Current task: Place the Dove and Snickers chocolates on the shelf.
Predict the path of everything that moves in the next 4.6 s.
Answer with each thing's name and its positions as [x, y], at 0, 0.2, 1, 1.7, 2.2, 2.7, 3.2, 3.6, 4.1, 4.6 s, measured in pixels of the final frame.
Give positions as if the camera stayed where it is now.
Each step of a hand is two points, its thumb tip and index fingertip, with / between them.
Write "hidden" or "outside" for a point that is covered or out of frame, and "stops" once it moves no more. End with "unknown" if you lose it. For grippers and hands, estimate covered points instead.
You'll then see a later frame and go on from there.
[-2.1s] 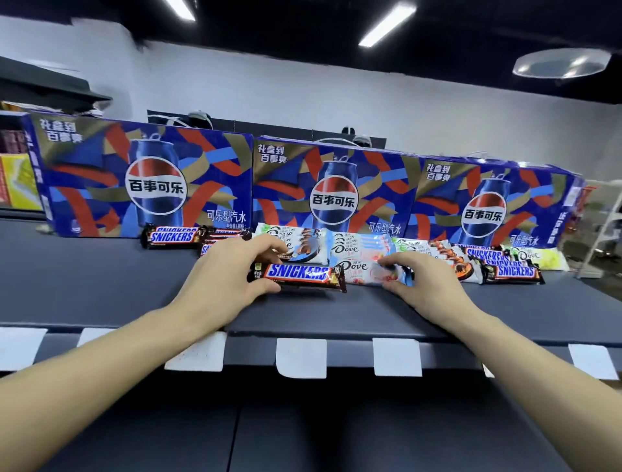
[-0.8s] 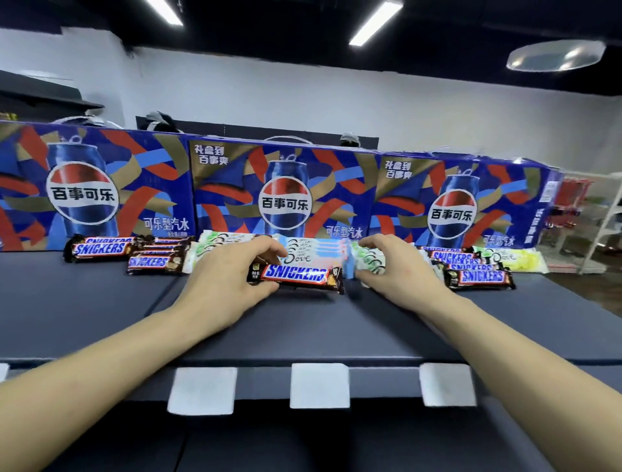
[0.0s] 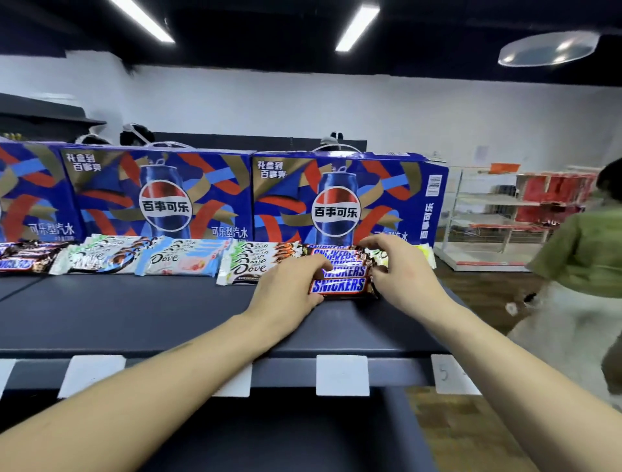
long Snickers bar: [332, 285] [339, 280] [344, 280] stops
left hand: [321, 295]/[330, 266] [330, 293]/[335, 262] [188, 333]/[194, 293] outside outside outside outside outside outside outside
right hand: [380, 268]/[361, 243] [382, 271]/[362, 247] [216, 321]/[237, 281] outside outside outside outside outside outside outside

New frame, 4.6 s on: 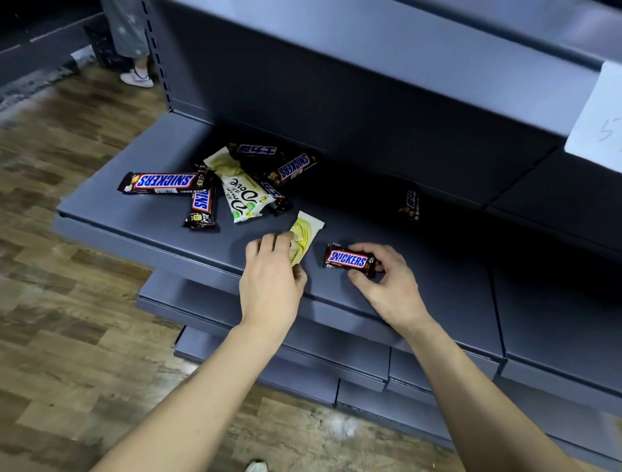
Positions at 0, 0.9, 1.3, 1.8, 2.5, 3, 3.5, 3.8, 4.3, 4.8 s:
yellow Dove bar: [299, 243] [365, 322] outside hidden hidden hidden outside outside outside outside
small Snickers bar: [350, 260] [420, 302] [621, 411] outside hidden outside outside outside outside outside
left hand: [293, 268]/[289, 235] [334, 339]/[364, 281] outside/[616, 444] unknown
right hand: [352, 272]/[350, 247] [422, 322]/[429, 303] outside unknown

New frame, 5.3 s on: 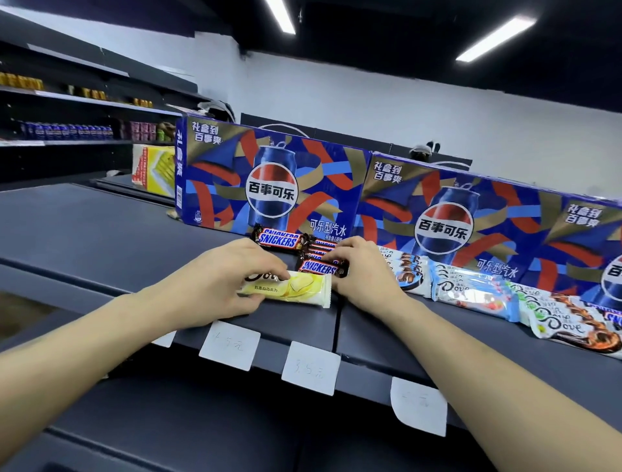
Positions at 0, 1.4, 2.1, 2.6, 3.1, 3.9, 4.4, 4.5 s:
yellow Dove bar: [287, 287] outside outside outside outside outside hidden hidden
left hand: [261, 298]/[289, 276] outside outside outside outside outside outside outside
right hand: [323, 276]/[323, 255] outside outside outside outside outside outside outside

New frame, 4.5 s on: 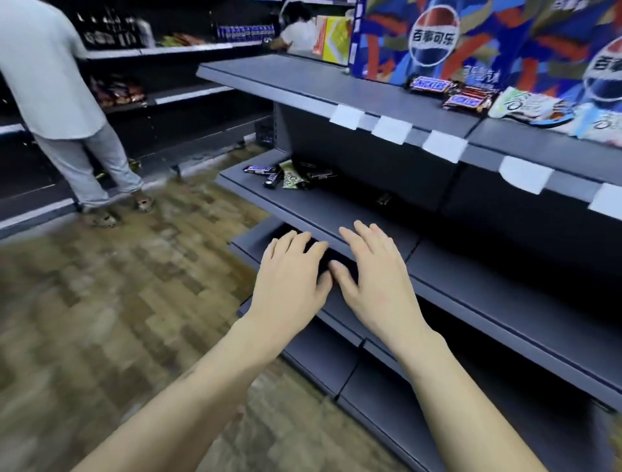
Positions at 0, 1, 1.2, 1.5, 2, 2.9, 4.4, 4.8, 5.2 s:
long Snickers bar: [273, 178] [273, 178] [273, 178] [270, 176] [274, 178] [285, 193] [279, 196] [280, 205] [289, 220]
yellow Dove bar: [291, 175] [291, 175] [291, 175] [291, 175] [296, 186] [311, 202] [317, 205] [320, 202] [315, 206]
left hand: [323, 271]/[320, 245] [278, 199]/[276, 189] [277, 198]/[276, 190] [282, 205]/[279, 179] [284, 205]/[279, 180] [282, 204]/[288, 190] [269, 199]/[272, 191] [267, 204]/[276, 198] [273, 219]/[286, 207]
right hand: [335, 260]/[344, 228] [284, 197]/[291, 183] [283, 194]/[292, 181] [286, 195]/[293, 176] [298, 196]/[301, 195] [310, 212]/[306, 201] [313, 209]/[324, 199] [317, 207]/[328, 194] [316, 214]/[324, 193]

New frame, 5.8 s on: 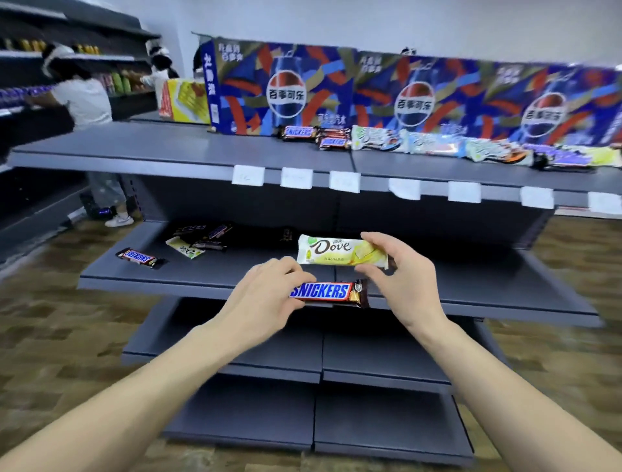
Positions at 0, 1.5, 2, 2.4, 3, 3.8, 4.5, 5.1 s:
long Snickers bar: [324, 292] [398, 161] [488, 164] [581, 173] [608, 162] [593, 164] [597, 163] [614, 157]
yellow Dove bar: [342, 251] [430, 153] [507, 160] [584, 172] [621, 161] [601, 159] [591, 157] [602, 158]
left hand: [305, 299]/[317, 275] [381, 167]/[390, 147] [464, 173]/[471, 153] [551, 180]/[559, 162] [584, 168]/[588, 152] [576, 173]/[577, 150] [585, 171]/[590, 152] [620, 163]/[606, 147]
right hand: [359, 270]/[362, 235] [445, 165]/[445, 141] [520, 171]/[519, 148] [598, 182]/[597, 159] outside [617, 165]/[614, 150] [606, 163]/[597, 150] [605, 168]/[601, 154]

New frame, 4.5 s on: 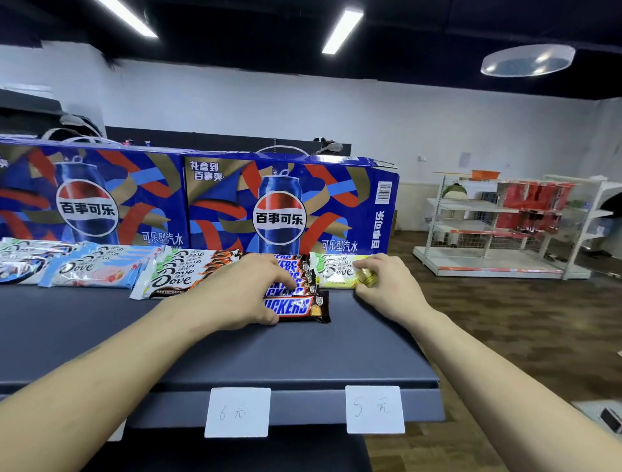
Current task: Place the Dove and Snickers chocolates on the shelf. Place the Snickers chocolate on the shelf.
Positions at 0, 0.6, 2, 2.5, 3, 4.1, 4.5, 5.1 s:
long Snickers bar: [284, 308] [283, 306] [148, 450] hidden hidden hidden hidden hidden
left hand: [284, 316]/[301, 281] [304, 312]/[307, 277] outside unknown
right hand: [359, 283]/[355, 262] [346, 296]/[352, 271] outside unknown

